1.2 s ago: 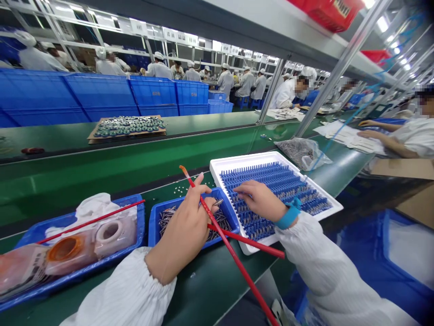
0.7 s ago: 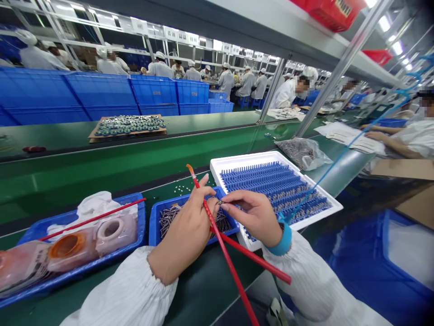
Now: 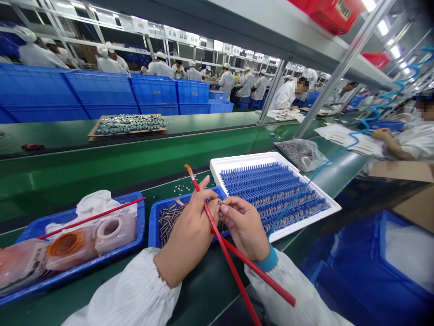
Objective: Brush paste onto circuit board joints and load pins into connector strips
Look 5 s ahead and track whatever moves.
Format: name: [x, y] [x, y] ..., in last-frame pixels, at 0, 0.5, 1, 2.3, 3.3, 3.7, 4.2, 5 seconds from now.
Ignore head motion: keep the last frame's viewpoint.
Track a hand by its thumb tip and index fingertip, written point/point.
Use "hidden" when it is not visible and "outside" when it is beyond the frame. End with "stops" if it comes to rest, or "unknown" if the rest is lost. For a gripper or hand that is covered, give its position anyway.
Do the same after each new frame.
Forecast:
pair of red paintbrushes: [222, 243] [218, 245] [212, 239] [218, 233] [219, 240] [215, 246] [203, 250] [216, 237]
small metal spring pin: [220, 204] [219, 204] [243, 191] hidden hidden hidden hidden hidden
small metal spring pin: hidden hidden hidden hidden [222, 202] [221, 204] [222, 210] [243, 192]
left hand: [218, 209]/[222, 208] [217, 208]/[224, 211] [211, 201]/[220, 199] [209, 206]/[222, 201] [216, 207]/[223, 204] [217, 209]/[227, 205] [213, 212]/[225, 211] [209, 209]/[222, 207]
right hand: [220, 208]/[222, 205] [219, 209]/[220, 209] [245, 195]/[241, 193] [243, 197]/[244, 199] [227, 201]/[225, 206] [224, 208]/[223, 207] [221, 215]/[227, 216] [244, 192]/[243, 194]

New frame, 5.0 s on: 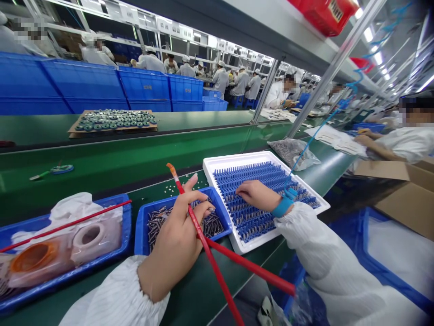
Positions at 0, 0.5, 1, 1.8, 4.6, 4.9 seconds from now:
small green circuit board with wires: [62, 168] [62, 168] [62, 168] [62, 168] [185, 91] [198, 161]
left hand: [200, 212]/[214, 210] [202, 211]/[215, 211] [204, 212]/[216, 212] [206, 211]/[216, 212] [201, 98]/[192, 94] [212, 165]/[208, 153]
right hand: [237, 192]/[236, 195] [237, 194]/[234, 196] [236, 191]/[237, 194] [239, 182]/[239, 185] unknown

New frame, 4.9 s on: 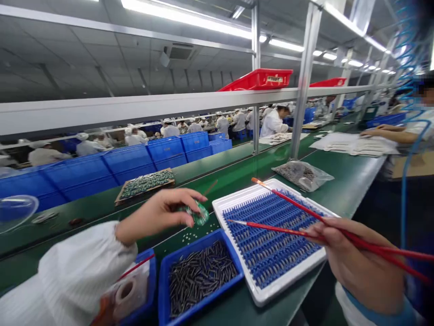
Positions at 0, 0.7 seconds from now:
small green circuit board with wires: [197, 214] outside
left hand: [197, 221]/[196, 211] outside

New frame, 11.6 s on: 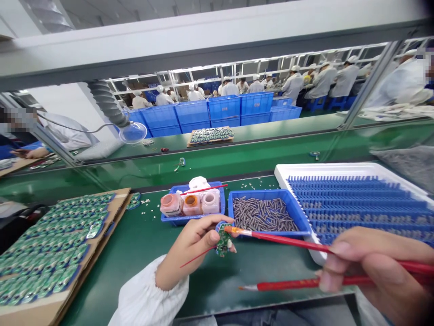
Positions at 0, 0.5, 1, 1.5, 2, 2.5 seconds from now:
pair of red paintbrushes: hidden hidden [344, 244] [247, 196] [244, 154] [262, 159]
small green circuit board with wires: [223, 238] [220, 236] [220, 214] [239, 209] [247, 160] [243, 159]
left hand: [223, 233]/[236, 222] [216, 232]/[227, 219] [207, 208]/[212, 199] [235, 216]/[234, 195] [258, 153]/[257, 146] [247, 153]/[248, 154]

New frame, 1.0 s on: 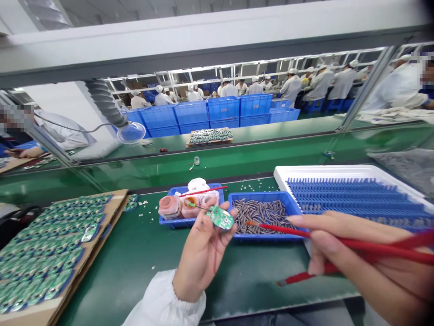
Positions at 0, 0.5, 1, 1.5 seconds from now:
pair of red paintbrushes: [349, 251] [248, 199] [245, 156] [262, 161]
small green circuit board with wires: [220, 217] [240, 213] [248, 162] [242, 161]
left hand: [207, 211]/[213, 202] [237, 220]/[235, 198] [259, 155]/[257, 148] [247, 155]/[247, 156]
right hand: [321, 234]/[294, 222] [262, 215]/[260, 219] [257, 166]/[261, 165] [264, 167]/[271, 165]

